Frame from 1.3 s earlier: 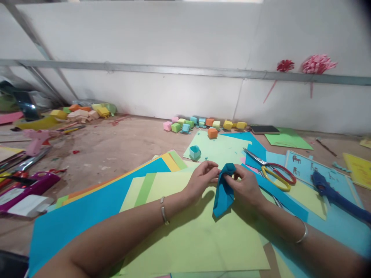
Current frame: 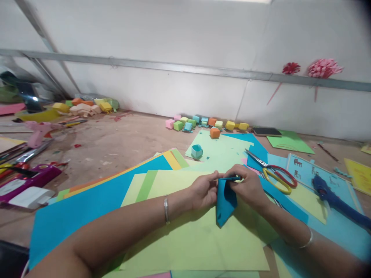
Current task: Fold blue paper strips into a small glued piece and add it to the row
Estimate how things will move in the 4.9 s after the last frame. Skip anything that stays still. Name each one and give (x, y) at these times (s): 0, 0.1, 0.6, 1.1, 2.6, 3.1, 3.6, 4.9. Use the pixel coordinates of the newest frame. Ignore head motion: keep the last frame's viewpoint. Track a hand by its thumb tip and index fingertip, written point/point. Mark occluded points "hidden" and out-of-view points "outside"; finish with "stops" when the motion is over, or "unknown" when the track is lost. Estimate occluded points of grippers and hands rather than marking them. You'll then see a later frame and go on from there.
blue folded paper piece: (226, 199) (227, 202) (226, 200) (221, 201) (221, 211) (224, 184) (232, 169) (221, 169)
left hand: (221, 172)/(227, 177) (220, 172)/(230, 177) (220, 170)/(229, 179) (217, 182)/(223, 181) (219, 183)/(226, 169) (220, 157)/(232, 173) (219, 159)/(230, 172) (221, 181)/(223, 174)
right hand: (230, 180)/(225, 180) (230, 181)/(223, 180) (228, 178)/(225, 180) (233, 185)/(230, 184) (230, 179)/(228, 187) (235, 171)/(233, 172) (237, 174)/(237, 173) (229, 174)/(224, 174)

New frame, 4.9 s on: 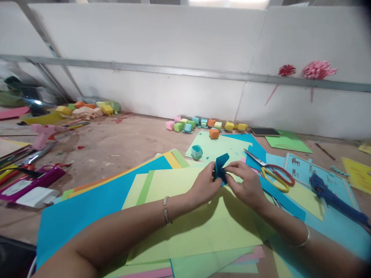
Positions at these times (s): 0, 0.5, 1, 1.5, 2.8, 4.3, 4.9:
blue folded paper piece: (220, 168) (225, 171) (222, 176) (222, 179) (227, 171) (232, 175) (228, 175)
left hand: (220, 179)/(222, 173) (219, 178)/(225, 170) (218, 175)/(225, 173) (215, 178)/(222, 176) (225, 179)/(221, 172) (232, 184)/(226, 169) (227, 177)/(232, 165)
right hand: (228, 173)/(223, 173) (230, 173)/(227, 171) (227, 176)/(225, 174) (227, 180)/(222, 175) (226, 175)/(224, 173) (236, 175)/(227, 164) (240, 164)/(229, 167)

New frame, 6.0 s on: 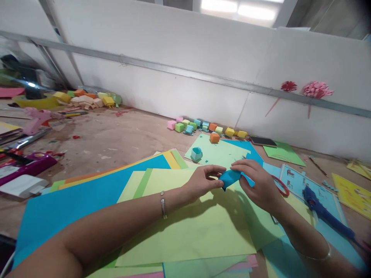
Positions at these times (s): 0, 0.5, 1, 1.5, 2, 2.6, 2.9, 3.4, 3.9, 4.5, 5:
blue folded paper piece: (230, 178) (227, 180) (225, 184) (230, 175) (224, 170) (220, 179) (225, 177) (224, 182) (226, 185) (227, 187) (229, 185)
left hand: (227, 185)/(226, 171) (223, 185)/(225, 168) (225, 187)/(229, 178) (227, 183)/(227, 170) (224, 177)/(216, 171) (217, 184)/(217, 176) (217, 183)/(221, 176) (220, 181)/(219, 178) (218, 183)/(223, 180) (221, 184)/(221, 180) (229, 183)/(234, 177)
right hand: (242, 174)/(231, 169) (233, 175)/(230, 173) (233, 175)/(229, 178) (246, 168)/(238, 162) (231, 174)/(229, 173) (226, 180)/(225, 183) (226, 178)/(230, 175) (224, 183)/(224, 184) (227, 180)/(226, 183) (229, 181)/(224, 182) (230, 180)/(225, 178)

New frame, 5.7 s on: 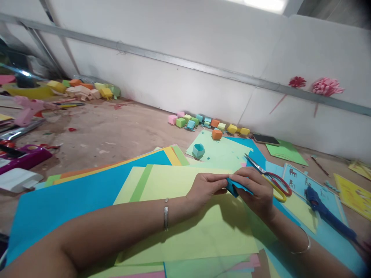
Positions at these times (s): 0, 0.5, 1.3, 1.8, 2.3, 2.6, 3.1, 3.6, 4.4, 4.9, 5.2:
blue folded paper piece: (235, 187) (231, 188) (233, 187) (233, 188) (232, 189) (233, 189) (222, 185) (225, 185) (223, 191) (222, 192) (222, 195)
left hand: (234, 180)/(232, 176) (221, 165)/(234, 177) (232, 186)/(232, 186) (227, 184)/(225, 183) (224, 180)/(222, 181) (231, 183)/(224, 182) (216, 180)/(218, 181) (218, 183)/(222, 183) (215, 184)/(223, 186) (218, 184)/(222, 185) (219, 188)/(224, 183)
right hand: (237, 182)/(227, 178) (234, 182)/(230, 183) (236, 183)/(228, 178) (234, 183)/(226, 182) (233, 184)/(227, 184) (231, 184)/(225, 169) (235, 172)/(230, 171) (230, 185)/(230, 188) (231, 185)/(222, 185) (224, 184)/(222, 183) (227, 187)/(225, 189)

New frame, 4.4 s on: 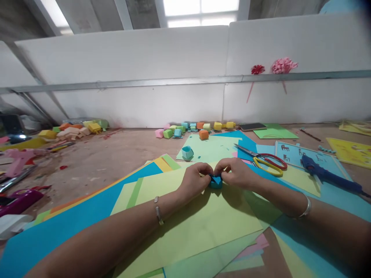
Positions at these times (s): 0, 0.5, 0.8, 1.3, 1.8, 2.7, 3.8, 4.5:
blue folded paper piece: (216, 181) (215, 183) (217, 186) (213, 183) (216, 185) (215, 186) (209, 173) (211, 167)
left hand: (207, 178)/(214, 176) (210, 176)/(214, 176) (212, 180)/(215, 173) (212, 160)/(217, 164) (217, 163)/(229, 178) (213, 162)/(228, 184) (202, 155)/(213, 162) (204, 158)/(212, 161)
right hand: (223, 174)/(214, 176) (216, 174)/(214, 174) (220, 177)/(219, 179) (219, 178)/(225, 185) (221, 179)/(218, 183) (217, 177)/(221, 184) (209, 176)/(209, 181) (218, 168)/(213, 170)

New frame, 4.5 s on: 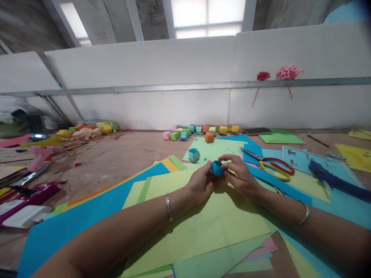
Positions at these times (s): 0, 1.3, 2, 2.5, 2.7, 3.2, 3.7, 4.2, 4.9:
blue folded paper piece: (217, 168) (220, 172) (222, 174) (220, 172) (218, 172) (220, 174) (217, 176) (215, 143) hidden
left hand: (210, 160)/(219, 163) (218, 173)/(220, 174) (218, 173)/(221, 173) (217, 179)/(219, 154) (218, 179)/(219, 155) (221, 183)/(221, 182) (223, 185)/(221, 179) (199, 157)/(192, 146) (196, 162)/(197, 143)
right hand: (225, 169)/(219, 172) (224, 171)/(222, 176) (223, 175)/(221, 180) (228, 167)/(222, 165) (227, 162)/(227, 160) (226, 170)/(224, 175) (222, 174)/(221, 178) (218, 146)/(218, 148) (204, 151)/(201, 154)

